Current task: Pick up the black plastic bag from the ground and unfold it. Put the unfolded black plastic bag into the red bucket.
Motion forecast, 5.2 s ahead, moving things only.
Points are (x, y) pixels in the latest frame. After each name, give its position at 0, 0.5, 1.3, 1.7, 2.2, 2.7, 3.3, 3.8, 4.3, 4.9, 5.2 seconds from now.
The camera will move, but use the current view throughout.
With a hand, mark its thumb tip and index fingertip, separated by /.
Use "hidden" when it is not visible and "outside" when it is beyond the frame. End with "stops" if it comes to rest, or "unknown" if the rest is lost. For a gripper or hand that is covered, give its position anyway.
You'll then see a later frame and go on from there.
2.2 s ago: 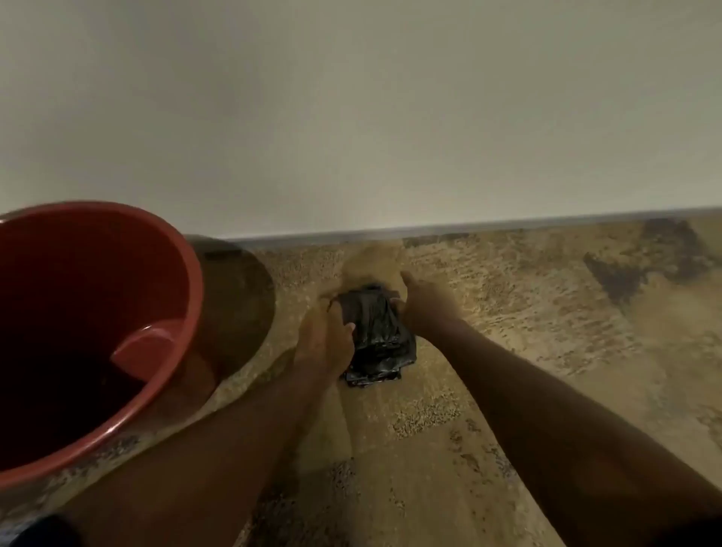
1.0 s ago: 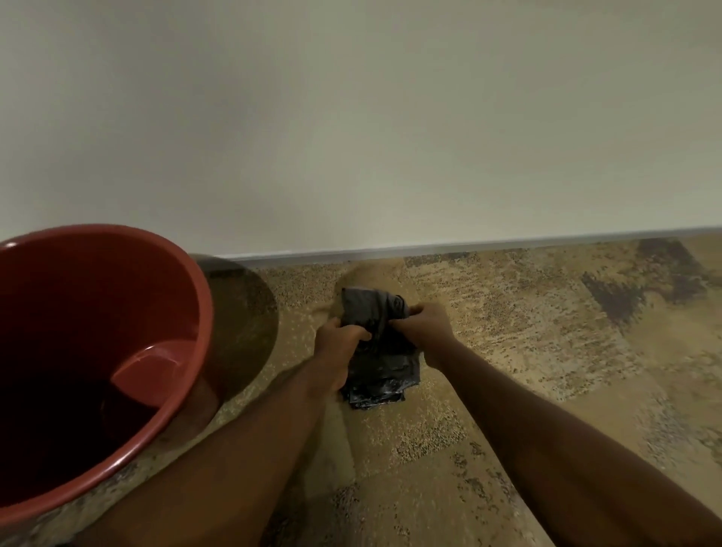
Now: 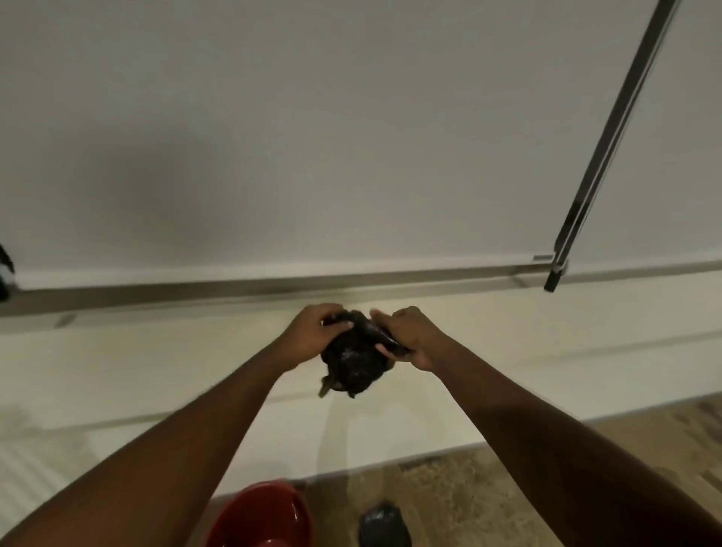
black plastic bag: (355, 352) (343, 222) (347, 267) (306, 253) (291, 306) (269, 327) (245, 347) (200, 382) (164, 264) outside outside
left hand: (352, 324)/(355, 325) (307, 152)/(307, 160) (337, 207)/(327, 213) (211, 210)/(214, 210) (171, 231)/(182, 244) (168, 220)/(195, 223) (209, 197)/(219, 211) (154, 209)/(158, 221) outside (48, 526)/(72, 508) outside
right hand: (367, 310)/(378, 328) (412, 227)/(389, 255) (355, 236)/(350, 235) (422, 241)/(421, 250) (395, 259)/(392, 294) (401, 369)/(405, 377) (341, 368)/(350, 352) (277, 403)/(291, 410) (339, 261)/(339, 211) (310, 434)/(302, 437) (301, 469)/(287, 465)

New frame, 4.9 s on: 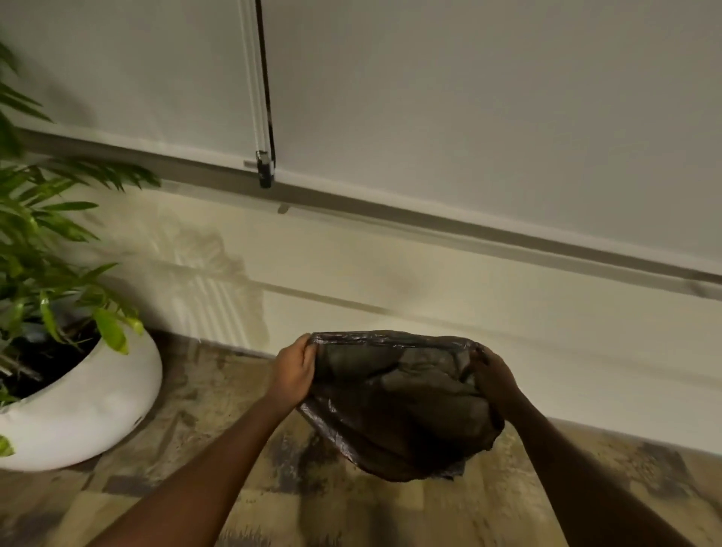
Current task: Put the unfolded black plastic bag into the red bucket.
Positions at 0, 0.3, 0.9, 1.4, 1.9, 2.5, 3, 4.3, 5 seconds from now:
black plastic bag: (397, 400) (385, 405) (379, 385) (369, 388) (371, 408) (355, 400) (358, 400) (359, 398) (354, 411)
left hand: (310, 343)/(316, 338) (314, 377)/(318, 374) (324, 358)/(330, 355) (317, 374)/(323, 374) (322, 386)/(327, 385) (318, 385)/(320, 388) (326, 388)/(325, 388) (334, 411)/(327, 387) (325, 442)/(326, 439)
right hand: (469, 353)/(459, 353) (444, 373)/(433, 366) (423, 350)/(420, 344) (409, 366)/(403, 367) (413, 380)/(405, 378) (392, 376)/(396, 371) (392, 385)/(396, 378) (390, 382)/(392, 395) (400, 430)/(400, 420)

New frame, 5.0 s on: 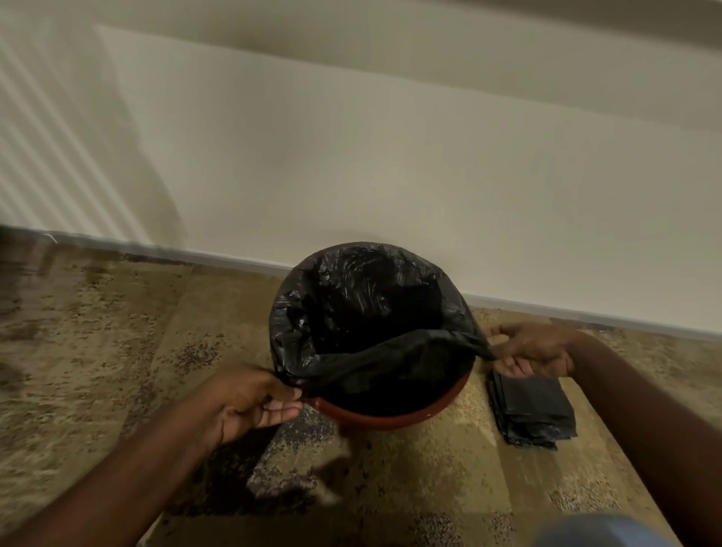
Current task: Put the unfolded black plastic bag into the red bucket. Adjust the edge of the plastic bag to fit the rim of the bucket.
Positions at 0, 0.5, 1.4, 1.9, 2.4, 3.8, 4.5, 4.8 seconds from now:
black plastic bag: (372, 318) (380, 320) (376, 347) (379, 340) (372, 346) (376, 342) (385, 344) (382, 343)
red bucket: (378, 367) (378, 367) (378, 367) (378, 367) (378, 367) (378, 367) (378, 367) (382, 343)
left hand: (296, 401)/(299, 394) (277, 403)/(280, 377) (331, 459)/(328, 431) (277, 332)/(286, 320) (295, 309)/(291, 302) (332, 368)/(334, 327) (313, 275)/(301, 270) (292, 286)/(288, 312)
right hand: (487, 361)/(476, 341) (508, 382)/(509, 352) (473, 425)/(470, 402) (504, 337)/(512, 327) (443, 323)/(456, 317) (403, 356)/(393, 336) (423, 279)/(428, 281) (445, 299)/(456, 294)

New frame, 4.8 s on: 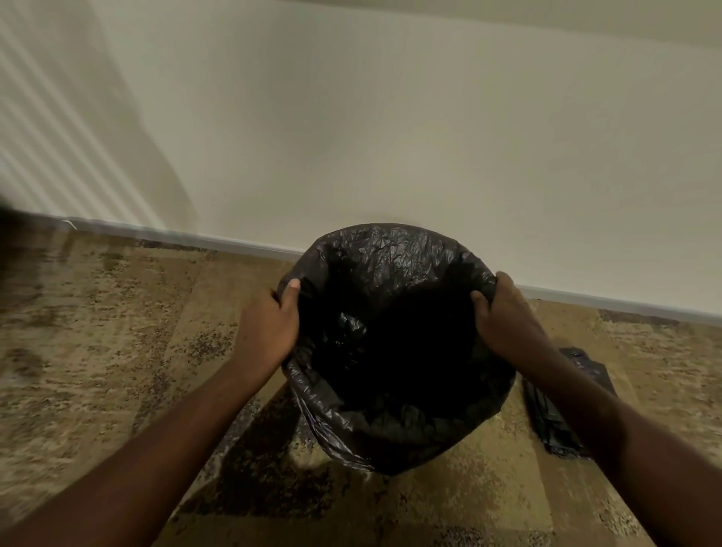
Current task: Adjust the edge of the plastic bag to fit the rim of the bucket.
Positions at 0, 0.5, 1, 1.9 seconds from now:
black plastic bag: (397, 344) (392, 343) (399, 328) outside
red bucket: (397, 344) (392, 345) (399, 331) outside
left hand: (293, 278)/(290, 308) (301, 286)/(291, 301) (317, 279)/(307, 323) outside
right hand: (470, 292)/(483, 286) (472, 292)/(490, 283) (482, 299)/(484, 300) (138, 134)/(151, 140)

